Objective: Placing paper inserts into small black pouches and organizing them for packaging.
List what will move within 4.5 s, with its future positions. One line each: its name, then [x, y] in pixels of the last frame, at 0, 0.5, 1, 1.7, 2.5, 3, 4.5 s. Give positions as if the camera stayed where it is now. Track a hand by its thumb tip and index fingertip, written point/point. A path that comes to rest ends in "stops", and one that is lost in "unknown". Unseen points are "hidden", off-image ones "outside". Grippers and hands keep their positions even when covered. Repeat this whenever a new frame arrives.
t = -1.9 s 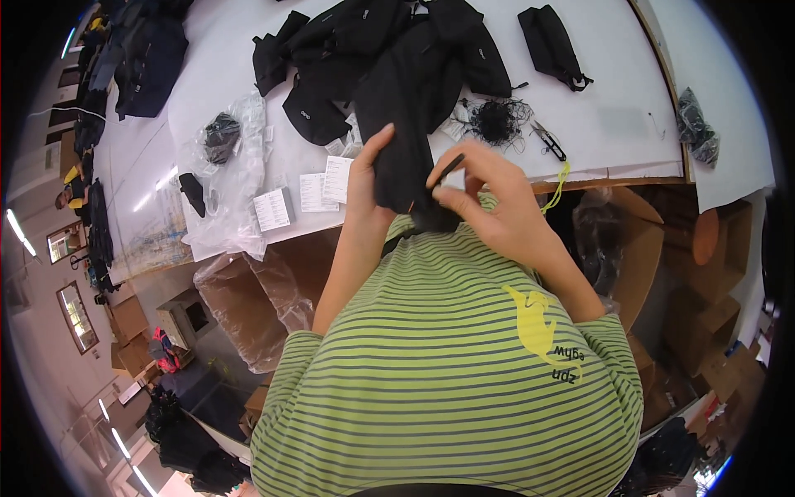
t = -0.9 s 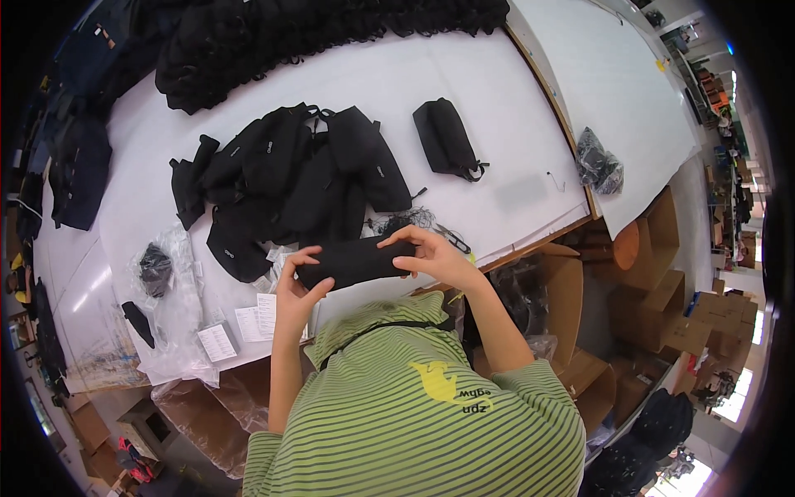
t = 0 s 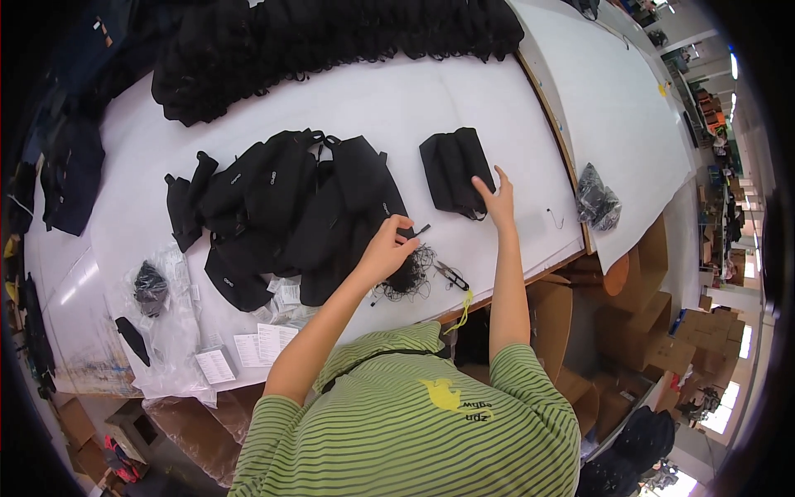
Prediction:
black and white paper tags: [277, 343] [277, 343] [280, 337] [275, 353] [334, 402] [338, 392] [356, 325]
thin black tag string: hidden hidden [379, 250] [416, 260] [363, 391] [353, 366] [373, 329]
left hand: [418, 242]/[410, 226] [293, 281]/[271, 263] [274, 344]/[253, 336] [267, 357]/[261, 355] [342, 386]/[332, 381] [335, 376]/[336, 371] [254, 199]/[233, 196]
right hand: [475, 180]/[497, 167] [411, 239]/[415, 236] [383, 254]/[384, 249] [418, 263]/[422, 256] [357, 381]/[363, 379] [358, 370]/[362, 365] [366, 327]/[368, 324]

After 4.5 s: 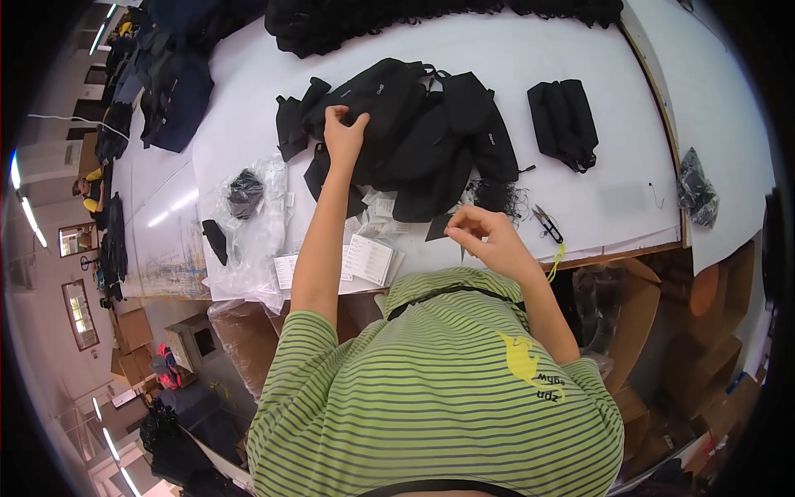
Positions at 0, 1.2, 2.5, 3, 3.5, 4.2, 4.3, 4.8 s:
black zippered pouch: [376, 102] [458, 197] [449, 259] [433, 265] [429, 273] [425, 287] stops
black and white paper tags: [441, 227] hidden hidden hidden [422, 311] [426, 323] [426, 322] [425, 316]
thin black tag string: [457, 240] [449, 247] [424, 284] [425, 273] [422, 275] [429, 296] stops
left hand: [365, 114]/[345, 109] [442, 249]/[434, 241] [418, 284]/[415, 279] [421, 272]/[422, 265] [394, 276]/[399, 272] [419, 300]/[422, 294] [420, 299]/[423, 293] [420, 291]/[422, 284]
right hand: [451, 235]/[454, 235] [453, 251]/[458, 251] [432, 291]/[435, 284] [429, 280]/[432, 274] [452, 281]/[449, 273] [433, 291]/[436, 289] [433, 291]/[437, 288] [436, 283]/[433, 279]

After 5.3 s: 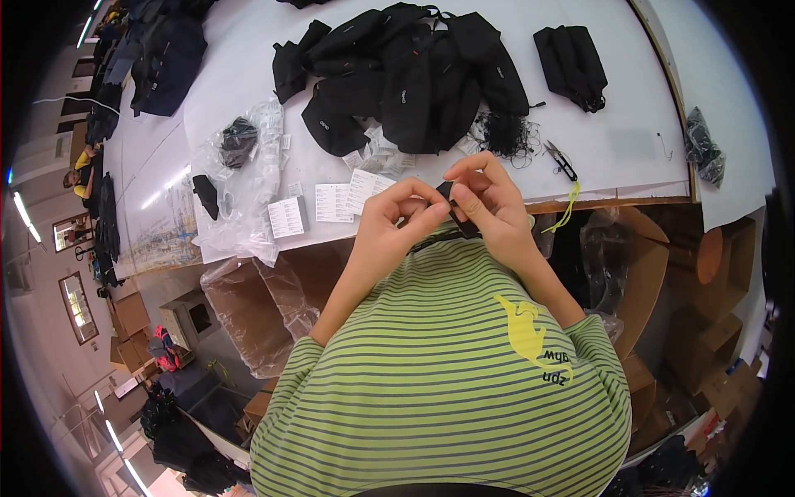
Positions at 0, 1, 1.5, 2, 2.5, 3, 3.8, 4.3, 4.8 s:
black zippered pouch: [445, 191] [449, 192] [455, 183] [458, 182] [457, 187] [459, 177] [460, 171] [475, 212] [480, 221]
black and white paper tags: [460, 217] [466, 218] [477, 212] [482, 222] [484, 227] [514, 197] [528, 196] [596, 110] [569, 108]
thin black tag string: [450, 203] [451, 202] [455, 185] [464, 184] [491, 183] [523, 133] [544, 140] [557, 144] hidden
left hand: [443, 208]/[439, 207] [446, 210]/[436, 196] [436, 185]/[430, 186] [448, 196]/[450, 187] [457, 205]/[454, 186] [451, 197]/[439, 185] [445, 184]/[433, 176] [465, 235]/[447, 218] [472, 248]/[457, 230]
right hand: [455, 192]/[451, 178] [462, 187]/[459, 167] [477, 180]/[484, 154] [466, 174]/[467, 141] [518, 154]/[497, 116] [541, 120]/[517, 114] [529, 186]/[529, 159] [597, 116]/[584, 136] [580, 116]/[556, 120]

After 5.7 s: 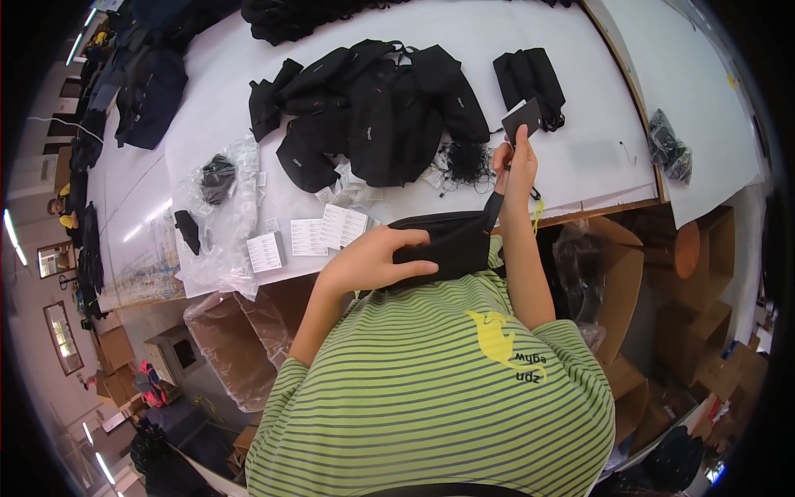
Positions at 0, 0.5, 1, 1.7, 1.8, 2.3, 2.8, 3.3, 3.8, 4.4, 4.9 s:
black zippered pouch: [440, 245] [441, 243] [442, 242] [436, 230] [425, 213] [429, 228] [417, 225] [416, 201] [354, 197] [350, 188] [341, 187]
black and white paper tags: [522, 121] [528, 122] [538, 120] [531, 113] [498, 120] hidden hidden hidden hidden hidden hidden
left hand: [435, 271]/[424, 256] [437, 268]/[423, 256] [435, 267]/[421, 254] [420, 248]/[407, 236] [414, 235]/[402, 217] [431, 256]/[425, 241] [348, 183]/[336, 178] [348, 174]/[345, 171] [353, 215]/[354, 179] [357, 195]/[348, 174] [356, 194]/[337, 173]
right hand: [526, 126]/[505, 144] [535, 126]/[519, 136] [541, 127]/[521, 139] [526, 123]/[522, 145] [490, 136]/[502, 158] [441, 233]/[459, 222] [453, 241]/[464, 225] [444, 216]/[456, 206] [399, 222]/[407, 207] [432, 194]/[431, 205] [437, 209]/[431, 195]

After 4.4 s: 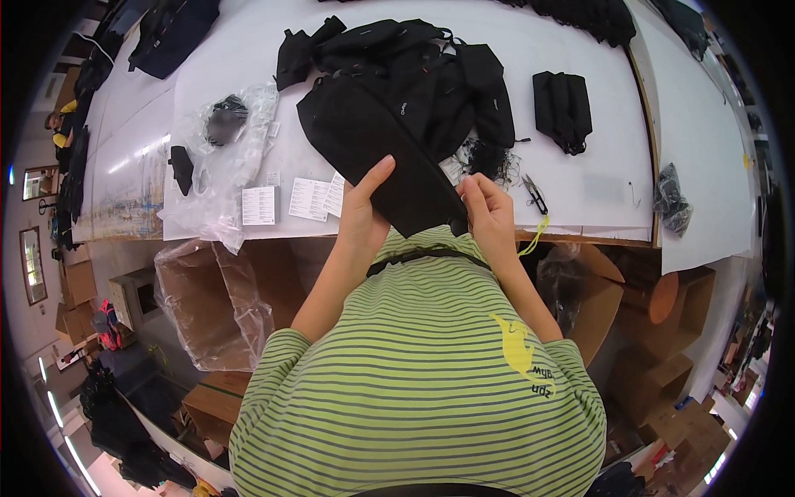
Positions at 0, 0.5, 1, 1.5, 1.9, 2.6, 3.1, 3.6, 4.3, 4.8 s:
black zippered pouch: [381, 155] [374, 152] [435, 189] [404, 162] [398, 166] [388, 167] [381, 167] [376, 163] [357, 147] [335, 155]
left hand: [390, 164]/[380, 142] [392, 162]/[373, 137] [444, 197]/[439, 173] [387, 140]/[408, 147] [389, 152]/[399, 148] [380, 155]/[388, 141] [359, 152]/[378, 141] [361, 147]/[381, 143] [333, 136]/[344, 124] [297, 147]/[320, 130]
right hand: [463, 183]/[457, 193] [463, 198]/[461, 183] [478, 123]/[473, 104] [440, 207]/[447, 202] [437, 211]/[443, 205] [431, 246]/[433, 235] [431, 254]/[431, 242] [426, 258]/[427, 242] [443, 206]/[454, 192] [454, 227]/[445, 221]

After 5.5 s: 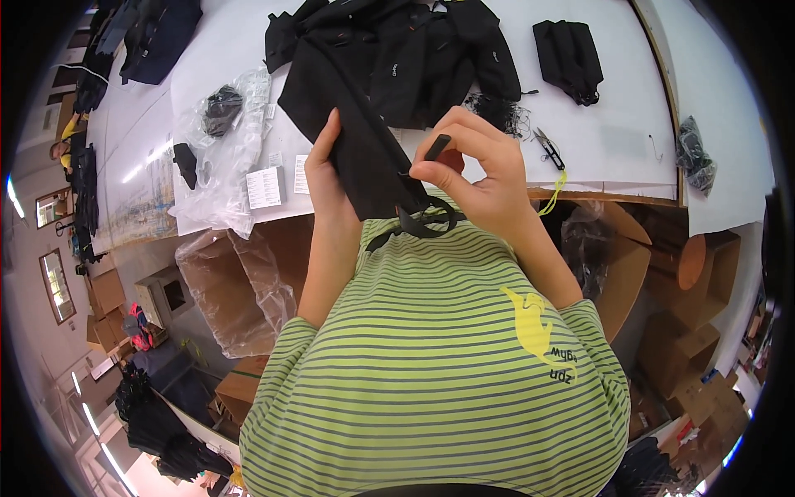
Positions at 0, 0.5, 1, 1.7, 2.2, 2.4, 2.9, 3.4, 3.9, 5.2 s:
black zippered pouch: [354, 130] [361, 136] [360, 129] [414, 107] [436, 100] [462, 96] [602, 68] [605, 62] stops
black and white paper tags: hidden hidden hidden [341, 156] [346, 170] [348, 173] [351, 180] [351, 173] [362, 150] [416, 144]
thin black tag string: hidden hidden hidden hidden hidden hidden hidden hidden [534, 112] [479, 139]
left hand: [325, 114]/[350, 107] [336, 115]/[363, 110] [341, 116]/[365, 108] [396, 118]/[394, 103] [399, 109]/[388, 99] [394, 111]/[395, 103] [352, 193]/[322, 179] [341, 183]/[332, 184] [370, 152]/[349, 143] [427, 146]/[420, 129]
right hand: [409, 177]/[427, 161] [410, 178]/[417, 172] [407, 187]/[418, 177] [451, 136]/[447, 114] [479, 110]/[479, 99] [509, 100]/[509, 91] [609, 86]/[608, 90] [527, 115]/[533, 108] [540, 114]/[544, 115] [476, 147]/[483, 146]

